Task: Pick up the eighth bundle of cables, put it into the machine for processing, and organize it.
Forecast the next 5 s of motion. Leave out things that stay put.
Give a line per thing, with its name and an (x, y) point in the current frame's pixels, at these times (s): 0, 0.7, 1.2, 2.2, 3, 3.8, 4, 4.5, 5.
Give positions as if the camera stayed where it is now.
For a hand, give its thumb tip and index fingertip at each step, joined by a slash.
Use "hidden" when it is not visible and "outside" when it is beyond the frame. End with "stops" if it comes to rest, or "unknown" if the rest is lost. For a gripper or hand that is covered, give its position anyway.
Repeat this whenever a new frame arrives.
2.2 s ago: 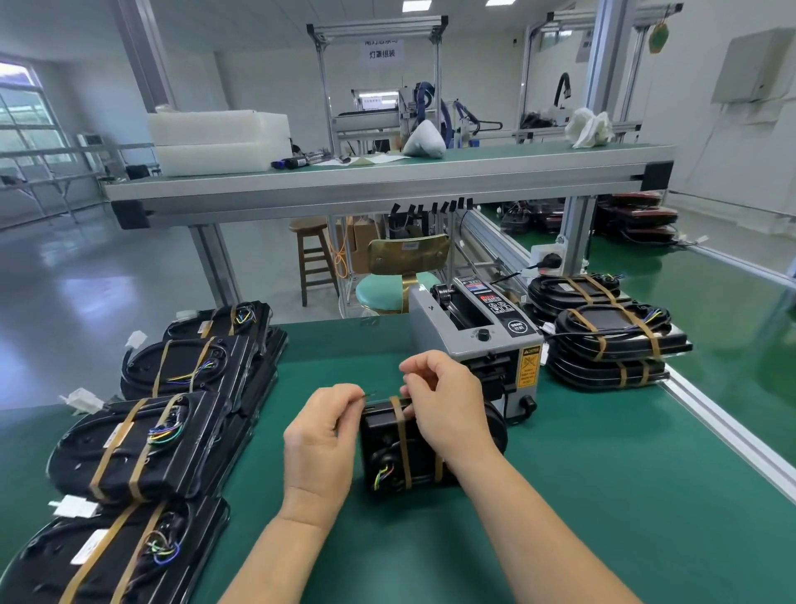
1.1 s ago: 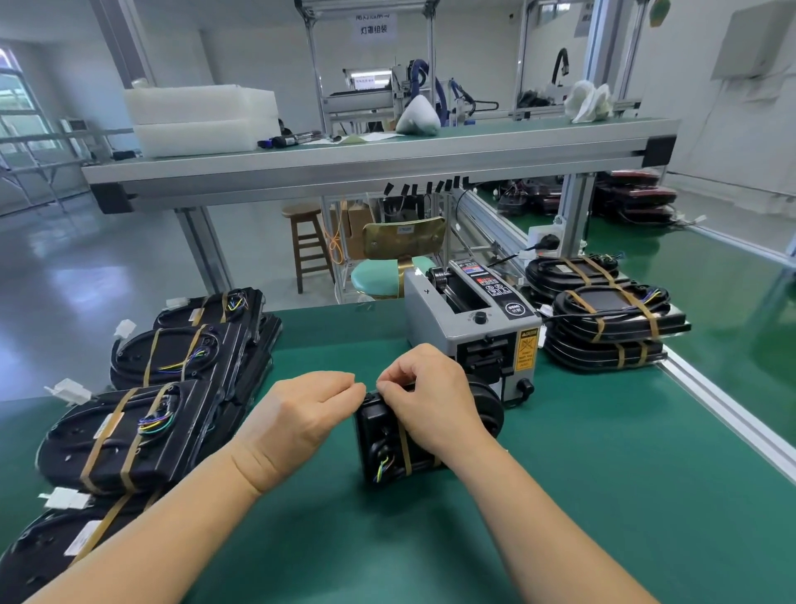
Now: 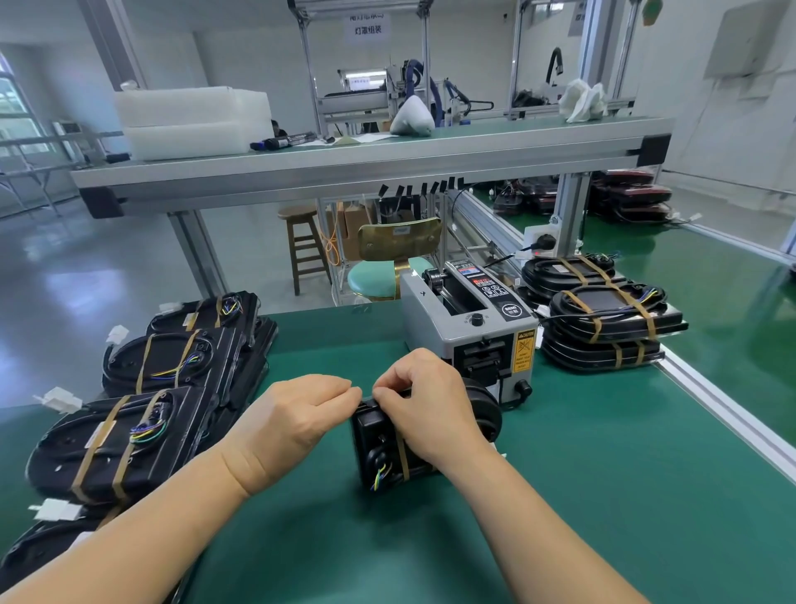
left hand: (339, 394)/(351, 390) (331, 394)/(339, 401) (353, 391)/(355, 395) (333, 370)/(345, 380) (346, 399)/(365, 399) (435, 425)/(404, 383) (436, 422)/(403, 389) (447, 423)/(431, 368) (451, 436)/(436, 390)
right hand: (380, 388)/(376, 398) (375, 392)/(375, 396) (376, 392)/(375, 398) (366, 395)/(376, 395) (372, 390)/(378, 400) (508, 368)/(502, 361) (500, 364)/(494, 362) (492, 360)/(488, 364) (465, 368)/(465, 372)

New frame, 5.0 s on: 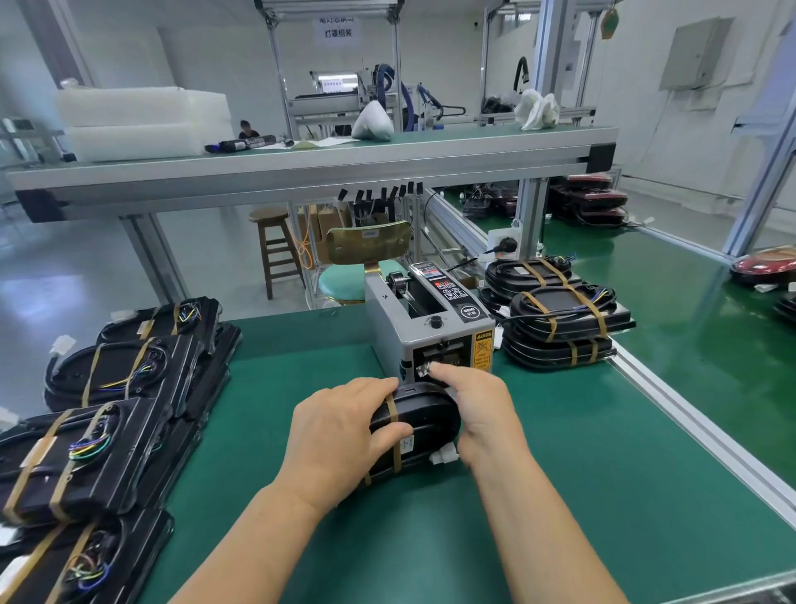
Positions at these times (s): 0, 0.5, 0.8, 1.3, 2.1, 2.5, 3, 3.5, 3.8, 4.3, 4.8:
left hand: (409, 438)/(394, 393) (406, 436)/(391, 391) (406, 435)/(394, 387) (410, 427)/(407, 397) (411, 426)/(414, 402) (442, 430)/(422, 372) (370, 428)/(383, 383) (370, 436)/(388, 373) (373, 430)/(383, 374) (374, 429)/(387, 376) (386, 431)/(371, 371)
right hand: (423, 370)/(423, 374) (411, 386)/(410, 387) (410, 388)/(407, 386) (411, 389)/(406, 398) (456, 387)/(434, 401) (445, 396)/(418, 400) (455, 360)/(452, 363) (453, 362)/(450, 362) (456, 369)/(451, 368) (450, 364)/(449, 365) (426, 362)/(432, 366)

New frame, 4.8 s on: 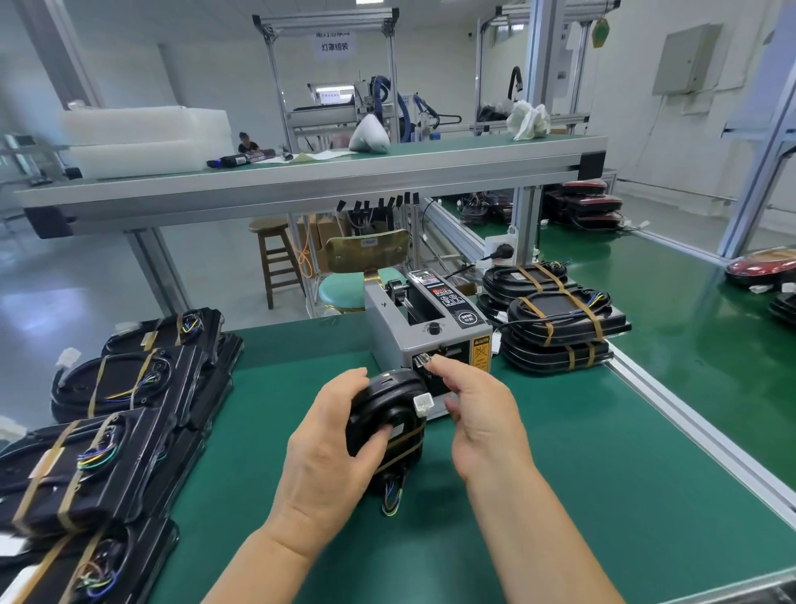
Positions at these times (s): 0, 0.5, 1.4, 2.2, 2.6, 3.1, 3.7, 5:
black lamp unit with coiled cable and tan bands: (384, 428) (385, 431) (385, 432) (384, 432) (384, 432) (354, 429) (374, 435) (369, 435)
left hand: (387, 436)/(370, 378) (387, 434)/(370, 380) (380, 434)/(383, 380) (384, 438)/(369, 383) (379, 433)/(389, 376) (331, 427)/(338, 376) (350, 457)/(338, 410) (347, 458)/(334, 410)
right hand: (425, 368)/(430, 371) (400, 375)/(395, 380) (396, 375)/(387, 378) (381, 366)/(395, 360) (412, 371)/(397, 373) (361, 452)/(368, 397) (384, 435)/(357, 384) (451, 369)/(448, 371)

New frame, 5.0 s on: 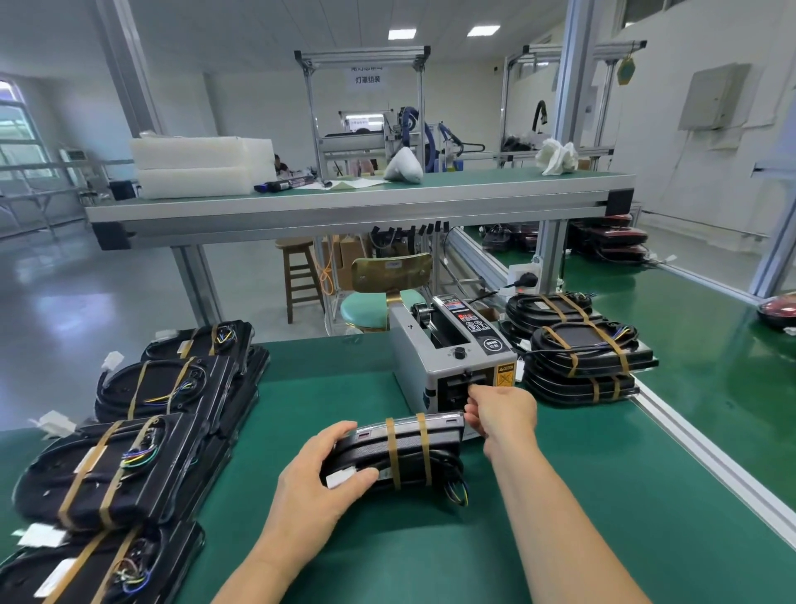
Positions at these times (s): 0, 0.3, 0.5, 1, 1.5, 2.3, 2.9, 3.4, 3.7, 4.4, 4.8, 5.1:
left hand: (371, 476)/(361, 427) (372, 476)/(360, 427) (373, 472)/(362, 429) (378, 468)/(364, 419) (376, 461)/(371, 427) (366, 431)/(375, 441) (382, 426)/(370, 442) (383, 424)/(401, 405) (422, 442)/(405, 411) (424, 426)/(436, 404) stops
right hand: (474, 394)/(471, 396) (474, 394)/(469, 396) (474, 392)/(470, 396) (391, 419)/(384, 426) (380, 439)/(368, 439) (386, 439)/(369, 443) (478, 394)/(473, 398) (472, 392)/(469, 396) (469, 389)/(471, 395) (455, 405)/(457, 410) (452, 410)/(453, 415) (449, 409)/(450, 416)

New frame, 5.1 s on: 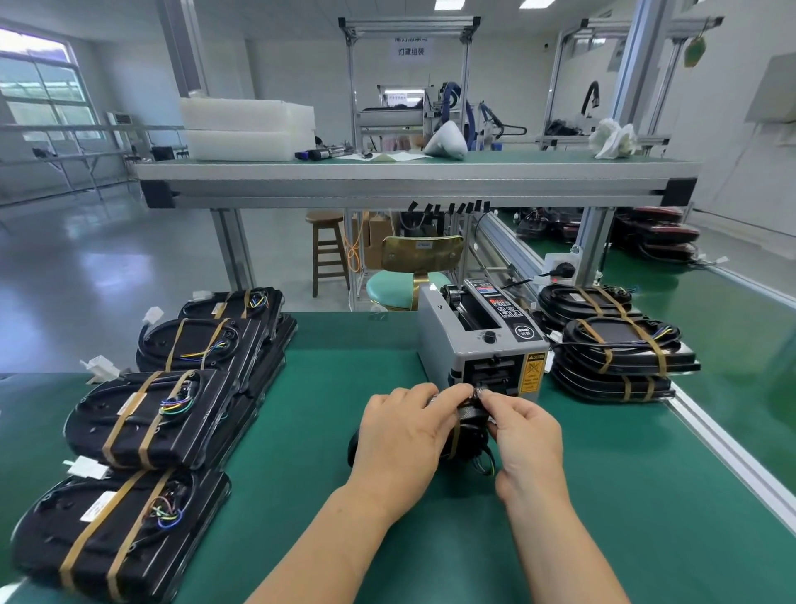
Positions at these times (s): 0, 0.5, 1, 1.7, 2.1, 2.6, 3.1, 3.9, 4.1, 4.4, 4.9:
black lamp unit with coiled cable and tan bands: (419, 431) (420, 432) (419, 431) (422, 429) (422, 428) (421, 426) (409, 423) (203, 413) (76, 471) (46, 522) (106, 497)
left hand: (448, 406)/(465, 381) (447, 409)/(458, 382) (450, 405)/(466, 388) (451, 417)/(472, 397) (452, 406)/(443, 379) (451, 402)/(441, 400) (384, 446)/(357, 409) (179, 384)/(137, 359) (30, 422)/(6, 407) outside (30, 467)/(17, 470)
right hand: (475, 392)/(476, 399) (479, 398)/(479, 401) (481, 396)/(479, 400) (497, 392)/(490, 407) (466, 386)/(481, 375) (475, 388)/(474, 377) (464, 403)/(459, 401) (253, 418)/(315, 346) (107, 507)/(202, 383) (80, 493)/(132, 450) (198, 371)/(237, 385)

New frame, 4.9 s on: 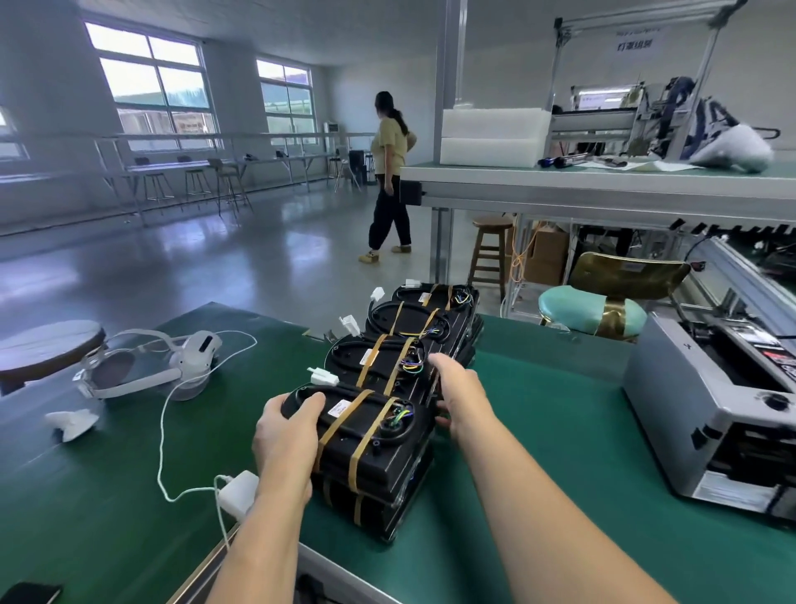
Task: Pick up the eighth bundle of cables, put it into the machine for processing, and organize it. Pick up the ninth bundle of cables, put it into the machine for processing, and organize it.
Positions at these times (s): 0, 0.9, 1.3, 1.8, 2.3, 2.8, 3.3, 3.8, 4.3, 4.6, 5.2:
black lamp unit with coiled cable and tan bands: (358, 436) (361, 440) (369, 431) (357, 441) (348, 435) (349, 442) (354, 442) (345, 425) stops
left hand: (319, 395)/(307, 393) (326, 395)/(310, 384) (331, 383)/(310, 377) (320, 395)/(297, 386) (290, 374)/(325, 395) (279, 391)/(298, 413) (276, 374)/(289, 391) (518, 347)/(507, 357) (656, 495)/(656, 507) (750, 536)/(744, 536) (757, 535)/(752, 540)
right hand: (426, 352)/(445, 372) (441, 343)/(460, 364) (443, 340)/(461, 362) (456, 356)/(462, 374) (411, 396)/(437, 397) (436, 400)/(415, 426) (455, 402)/(433, 425) (549, 381)/(535, 396) (670, 484)/(668, 493) outside outside

